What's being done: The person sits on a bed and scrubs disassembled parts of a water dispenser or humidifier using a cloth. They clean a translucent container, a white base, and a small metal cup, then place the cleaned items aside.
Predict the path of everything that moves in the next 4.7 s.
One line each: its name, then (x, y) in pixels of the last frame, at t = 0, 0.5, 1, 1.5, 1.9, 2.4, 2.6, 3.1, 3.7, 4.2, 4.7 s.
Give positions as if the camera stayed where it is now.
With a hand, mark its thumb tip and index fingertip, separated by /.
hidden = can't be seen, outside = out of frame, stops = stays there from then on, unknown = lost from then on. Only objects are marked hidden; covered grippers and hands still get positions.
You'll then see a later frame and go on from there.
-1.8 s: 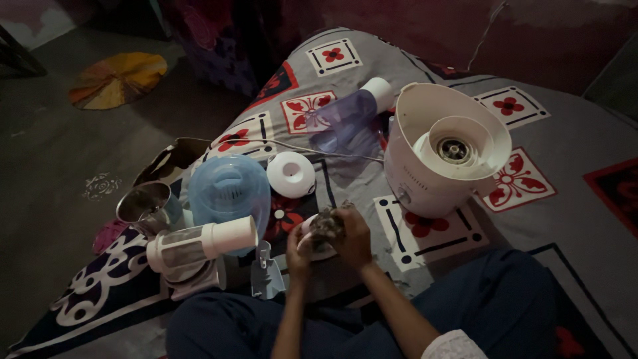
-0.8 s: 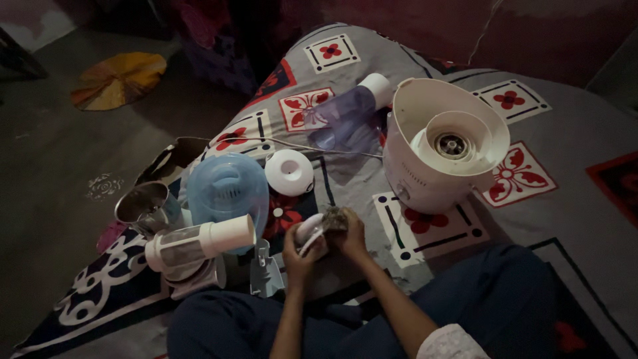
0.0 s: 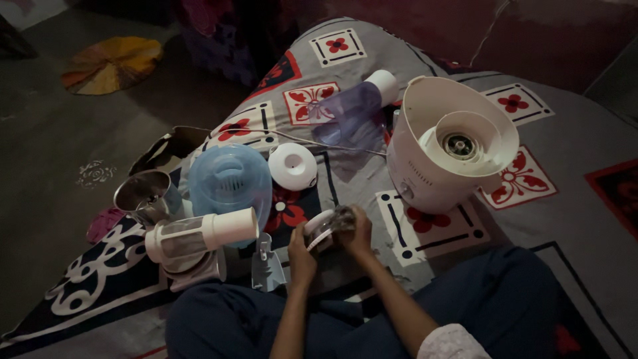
dark patterned cleaning cloth: (343, 218) (336, 224) (334, 225) (344, 219) (326, 230) (345, 216) (339, 219) (332, 227) (331, 224) (328, 230) (354, 213)
right hand: (333, 224)/(345, 212) (330, 229)/(341, 218) (332, 224)/(338, 218) (340, 216)/(349, 208) (327, 227)/(331, 218) (339, 219)/(340, 214) (333, 223)/(345, 211) (328, 227)/(335, 217) (332, 221)/(340, 214) (330, 223)/(334, 217) (333, 223)/(336, 220)

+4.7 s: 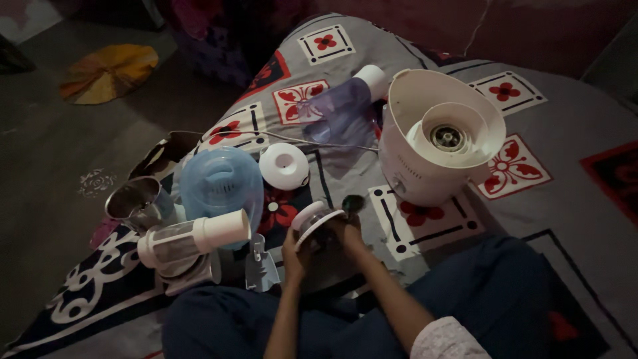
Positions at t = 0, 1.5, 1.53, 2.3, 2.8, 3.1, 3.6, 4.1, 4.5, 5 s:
dark patterned cleaning cloth: (349, 209) (324, 225) (322, 227) (347, 199) (324, 211) (311, 224) (319, 230) (324, 222) (304, 235) (355, 202)
left hand: (309, 234)/(304, 222) (303, 233)/(297, 224) (303, 233)/(298, 224) (311, 227)/(310, 235) (306, 228)/(304, 231) (308, 235)/(303, 222) (303, 225)/(307, 222) (311, 227)/(309, 222) (278, 227)/(296, 222) (285, 226)/(297, 221)
right hand: (328, 220)/(331, 218) (322, 223)/(327, 210) (322, 224)/(327, 210) (340, 207)/(366, 188) (306, 228)/(316, 200) (314, 237)/(310, 211) (315, 229)/(321, 211) (315, 226)/(323, 210) (306, 258)/(303, 223) (346, 207)/(341, 212)

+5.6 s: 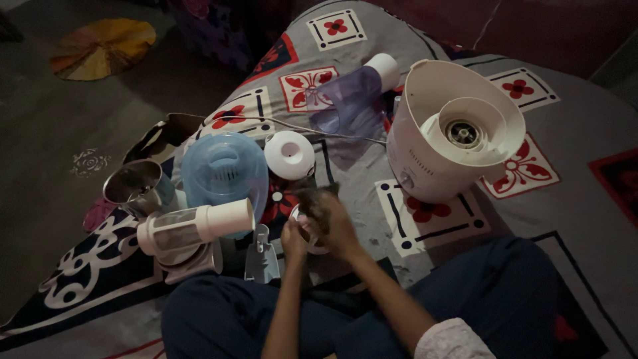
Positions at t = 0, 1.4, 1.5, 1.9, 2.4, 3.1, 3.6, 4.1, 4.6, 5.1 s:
round white plastic filter cup: (310, 228) (311, 234) (311, 233) (316, 216) (311, 234) (322, 230) (318, 236) (323, 232) (315, 232) (318, 236)
dark patterned cleaning cloth: (314, 202) (312, 217) (315, 214) (346, 204) (311, 225) (346, 197) (317, 230) (343, 200) (316, 222) (319, 216)
left hand: (291, 221)/(299, 217) (295, 223)/(302, 220) (293, 223)/(301, 219) (298, 218)/(304, 216) (304, 224)/(305, 232) (292, 220)/(306, 236) (304, 228)/(306, 239) (298, 219)/(306, 239) (298, 224)/(309, 229) (303, 218)/(307, 234)
right hand: (305, 222)/(318, 193) (302, 233)/(322, 201) (301, 231)/(325, 211) (335, 207)/(333, 209) (308, 235)/(310, 219) (334, 206)/(336, 214) (307, 238)/(319, 228) (339, 203)/(336, 215) (310, 231)/(313, 217) (314, 223)/(324, 209)

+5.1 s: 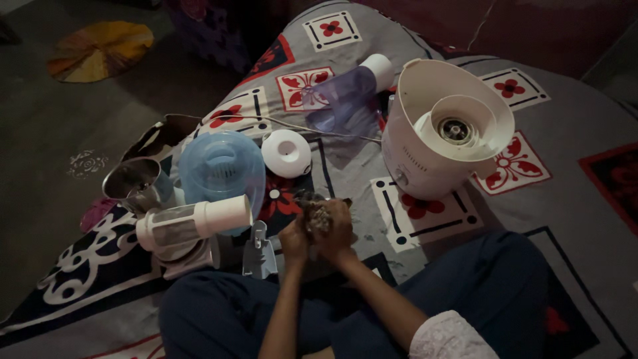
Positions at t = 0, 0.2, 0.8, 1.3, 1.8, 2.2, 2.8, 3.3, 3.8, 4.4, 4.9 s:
dark patterned cleaning cloth: (316, 212) (332, 202) (342, 197) (316, 215) (338, 194) (315, 213) (333, 199) (321, 214) (320, 214) (343, 193) (319, 213)
left hand: (300, 215)/(305, 231) (305, 215)/(304, 233) (290, 215)/(304, 230) (290, 214)/(301, 230) (268, 216)/(293, 222) (291, 215)/(302, 225) (287, 215)/(300, 234) (297, 217)/(303, 224) (297, 214)/(307, 223) (275, 215)/(293, 227) (296, 213)/(306, 226)
right hand: (311, 219)/(320, 205) (324, 204)/(326, 203) (335, 201)/(334, 205) (310, 221)/(318, 211) (343, 197)/(338, 196) (316, 220)/(325, 204) (333, 203)/(332, 219) (314, 221)/(325, 210) (316, 220)/(322, 213) (341, 198)/(335, 198) (312, 219)/(320, 208)

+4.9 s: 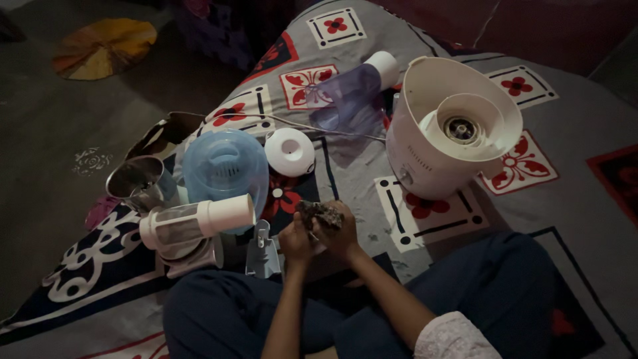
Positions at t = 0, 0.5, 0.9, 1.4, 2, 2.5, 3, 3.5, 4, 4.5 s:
round white plastic filter cup: (315, 235) (317, 234) (314, 236) (318, 236) (317, 237) (320, 237) (318, 239) (319, 236) (321, 230) (316, 211)
dark patterned cleaning cloth: (320, 214) (344, 200) (314, 219) (327, 207) (321, 214) (332, 204) (321, 215) (329, 205) (339, 196) (344, 197)
left hand: (297, 214)/(307, 227) (279, 217)/(294, 235) (298, 217)/(305, 223) (297, 213)/(306, 229) (301, 217)/(309, 230) (299, 214)/(307, 233) (300, 215)/(306, 227) (300, 213)/(307, 229) (297, 213)/(303, 232) (302, 211)/(292, 208)
right hand: (313, 221)/(321, 210) (346, 201)/(337, 208) (313, 224)/(321, 216) (324, 213)/(321, 217) (321, 219)/(329, 210) (334, 205)/(333, 202) (318, 221)/(325, 213) (326, 210)/(325, 221) (343, 195)/(335, 199) (343, 196)/(343, 195)

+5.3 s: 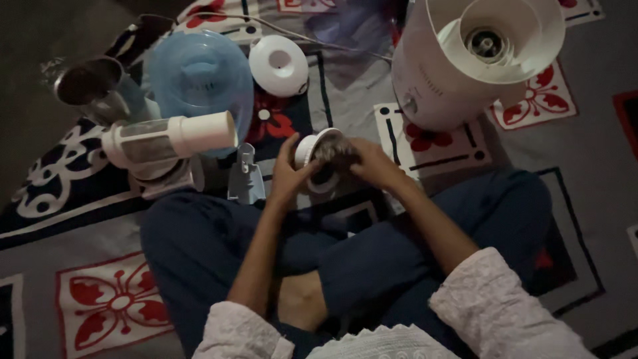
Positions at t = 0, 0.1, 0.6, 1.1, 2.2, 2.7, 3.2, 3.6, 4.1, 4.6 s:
round white plastic filter cup: (319, 159) (317, 154) (306, 129) (311, 131) (324, 136) (313, 132) (317, 134) (315, 133) (309, 126) (314, 132)
dark patterned cleaning cloth: (336, 154) (343, 136) (314, 126) (333, 130) (347, 113) (311, 163) (334, 127) (336, 120) (316, 146) (338, 127)
left hand: (319, 162)/(297, 134) (319, 163)/(296, 137) (310, 134)/(285, 114) (323, 141)/(294, 114) (327, 162)/(314, 118) (322, 144)/(308, 117) (325, 149)/(308, 120) (311, 143)/(296, 118) (301, 144)/(291, 120) (302, 144)/(296, 121)
right hand: (352, 167)/(343, 142) (354, 144)/(352, 119) (325, 150)/(313, 117) (319, 155)/(323, 116) (341, 123)/(349, 111) (306, 143)/(307, 134) (341, 113)/(340, 112) (330, 124)/(339, 117) (315, 133)/(321, 126) (337, 115)/(343, 114)

